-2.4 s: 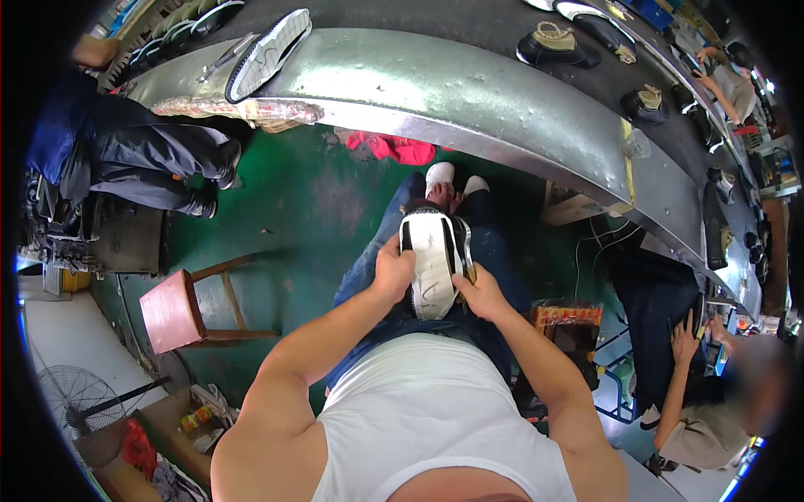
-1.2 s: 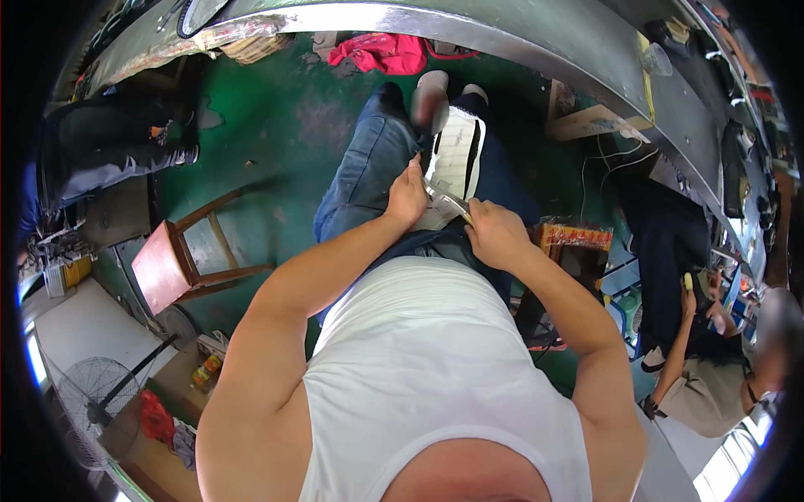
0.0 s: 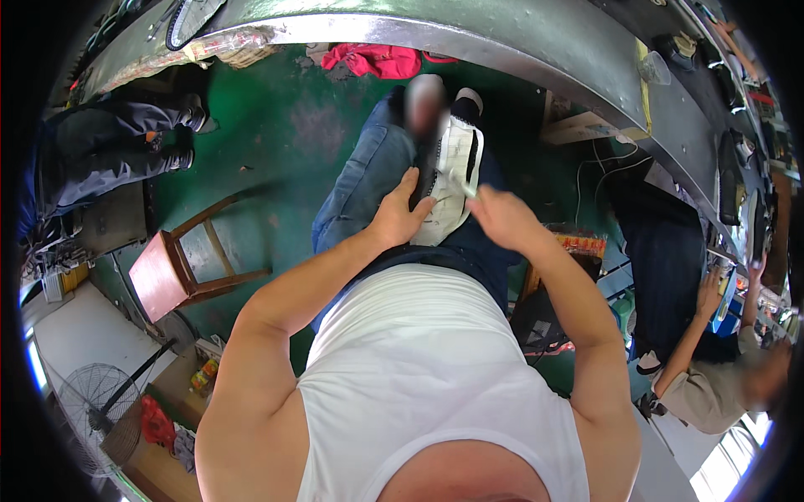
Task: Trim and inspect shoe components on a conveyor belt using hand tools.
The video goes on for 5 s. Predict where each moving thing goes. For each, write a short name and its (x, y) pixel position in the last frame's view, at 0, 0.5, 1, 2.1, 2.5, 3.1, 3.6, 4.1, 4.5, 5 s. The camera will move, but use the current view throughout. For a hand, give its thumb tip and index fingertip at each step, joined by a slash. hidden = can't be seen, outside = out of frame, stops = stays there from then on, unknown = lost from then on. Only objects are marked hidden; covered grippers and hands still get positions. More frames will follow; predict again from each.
metal lasting pliers with brass-colored handles: (466, 190) (520, 184) (473, 199) (465, 181) (465, 188) (486, 197) (479, 156) (472, 162) (467, 221) (445, 216)
black shoe on a last with white insole: (448, 178) (439, 141) (442, 185) (440, 189) (440, 187) (443, 189) (444, 189) (445, 189) (442, 188) (438, 189)
left hand: (428, 204)/(406, 164) (437, 155)/(431, 85) (422, 181)/(426, 168) (438, 163)/(432, 144) (436, 169)/(430, 142) (439, 169)/(450, 146) (440, 178)/(453, 155) (447, 174)/(433, 146) (451, 174)/(449, 163) (448, 171)/(447, 164)
right hand: (469, 202)/(484, 201) (508, 214)/(507, 205) (489, 235)/(487, 205) (475, 207)/(478, 197) (468, 208)/(459, 210) (493, 220)/(479, 222) (482, 172)/(490, 189) (479, 185)/(487, 196) (486, 242)/(489, 233) (468, 236)/(473, 226)

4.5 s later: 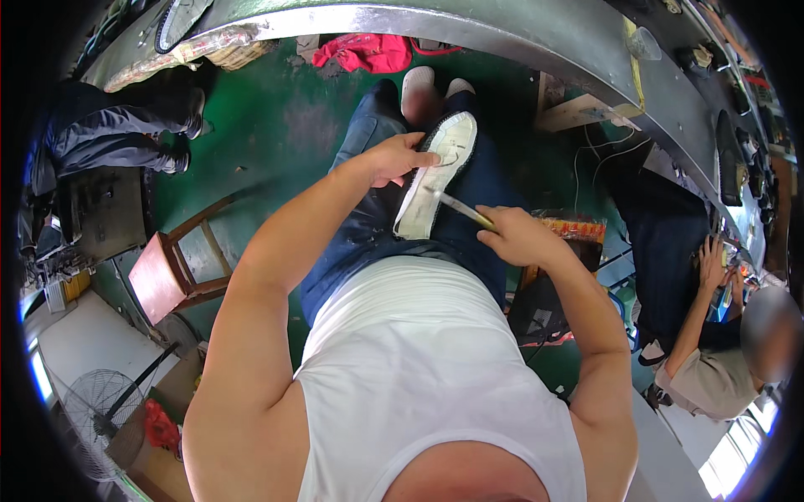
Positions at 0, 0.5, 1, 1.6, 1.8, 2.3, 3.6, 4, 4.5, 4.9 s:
metal lasting pliers with brass-colored handles: (460, 207) (437, 204) (460, 223) (470, 240) (471, 185) (553, 121) (594, 80) (591, 78) (586, 51) (581, 46)
black shoe on a last with white insole: (433, 176) (430, 177) (440, 177) (444, 178) (442, 173) (428, 145) outside stops
left hand: (441, 161)/(441, 151) (439, 158)/(438, 152) (440, 190)/(431, 149) (431, 220)/(412, 175) (432, 212)/(410, 167) (390, 186)/(390, 138) outside outside (250, 25)/outside outside
right hand: (479, 229)/(483, 219) (461, 223)/(466, 213) (472, 248)/(478, 244) (487, 261)/(490, 268) (479, 208)/(478, 213) (557, 155)/(566, 144) (597, 99)/(622, 82) (594, 99)/(617, 80) (592, 71)/(612, 59) (576, 76)/(608, 54)

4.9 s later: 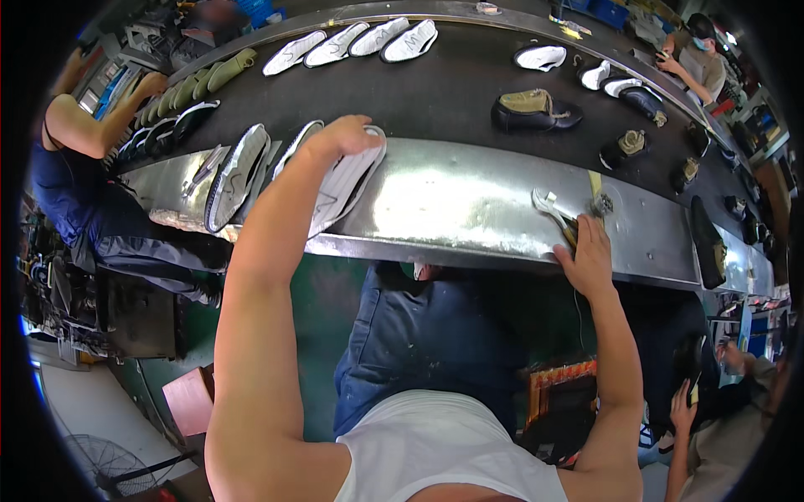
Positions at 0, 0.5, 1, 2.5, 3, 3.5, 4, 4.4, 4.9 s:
metal lasting pliers with brass-colored handles: (559, 218) (528, 295) (455, 349) (483, 326) (467, 370) (464, 367) (477, 336) (461, 325) (494, 345)
black shoe on a last with white insole: (344, 183) (398, 319) (424, 357) (447, 350) (457, 344) (448, 337) stops
left hand: (381, 140)/(364, 116) (393, 284)/(386, 240) (422, 326)/(419, 296) (426, 370)/(434, 327) (441, 383)/(426, 334) (419, 337)/(419, 327) (440, 350)/(444, 323) (440, 356)/(430, 325) (418, 377)/(415, 329)
right hand: (557, 249)/(582, 218) (538, 323)/(543, 310) (462, 379)/(452, 370) (470, 358)/(488, 341) (492, 385)/(487, 363) (483, 388)/(482, 366) (490, 360)/(498, 359) (468, 339)/(481, 335) (496, 370)/(490, 358)

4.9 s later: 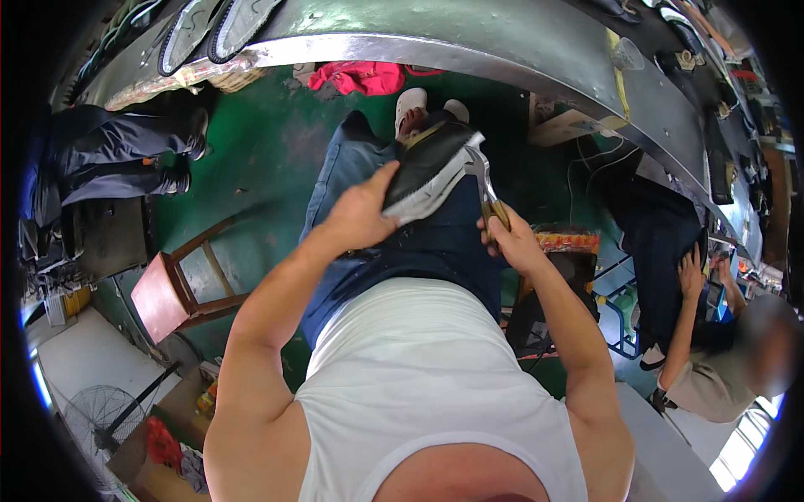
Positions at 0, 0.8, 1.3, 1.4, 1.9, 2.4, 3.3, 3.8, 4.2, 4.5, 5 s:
metal lasting pliers with brass-colored handles: (486, 188) (456, 198) (435, 204) (433, 207) (466, 213) (444, 185) (426, 225) (441, 236) (444, 269) (454, 270) (479, 218)
black shoe on a last with white insole: (431, 173) (424, 200) (416, 199) (418, 198) (420, 200) (420, 201) (418, 203) (423, 206) (426, 209) (431, 211) (413, 207)
left hand: (393, 222)/(391, 162) (403, 193)/(401, 197) (401, 172)/(411, 165) (409, 171)/(413, 159) (414, 180)/(426, 161) (422, 182)/(409, 163) (428, 186)/(423, 180) (422, 205)/(420, 173) (424, 204)/(408, 174) (416, 246)/(398, 203) (390, 230)/(388, 191)
right hand: (487, 219)/(480, 206) (473, 227)/(476, 222) (442, 228)/(450, 231) (432, 233)/(437, 237) (480, 232)/(467, 244) (458, 204)/(468, 212) (460, 248)/(465, 232) (463, 251)/(460, 235) (468, 289)/(466, 277) (478, 294)/(470, 297) (484, 239)/(478, 249)

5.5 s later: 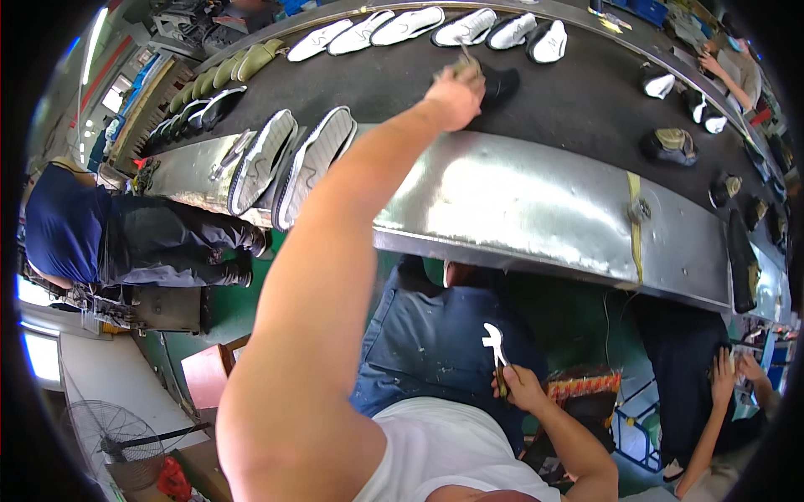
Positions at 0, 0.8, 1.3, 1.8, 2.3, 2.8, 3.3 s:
metal lasting pliers with brass-colored handles: (498, 354) (497, 365) (461, 366) (478, 359) (482, 342) (488, 366) (496, 350)
black shoe on a last with white insole: (312, 163) (394, 333) (427, 365) (439, 359) (446, 355) (450, 356) (455, 348)
left hand: (477, 111)/(477, 93) (370, 285)/(384, 255) (426, 334)/(430, 303) (443, 320)/(449, 294) (457, 315)/(464, 293) (461, 316)/(468, 295) (440, 349)/(451, 325)
right hand: (503, 368)/(493, 376) (492, 389)/(492, 390) (460, 397)/(459, 382) (474, 383)/(467, 378) (480, 368)/(481, 363) (495, 396)/(493, 393) (491, 378)/(499, 377)

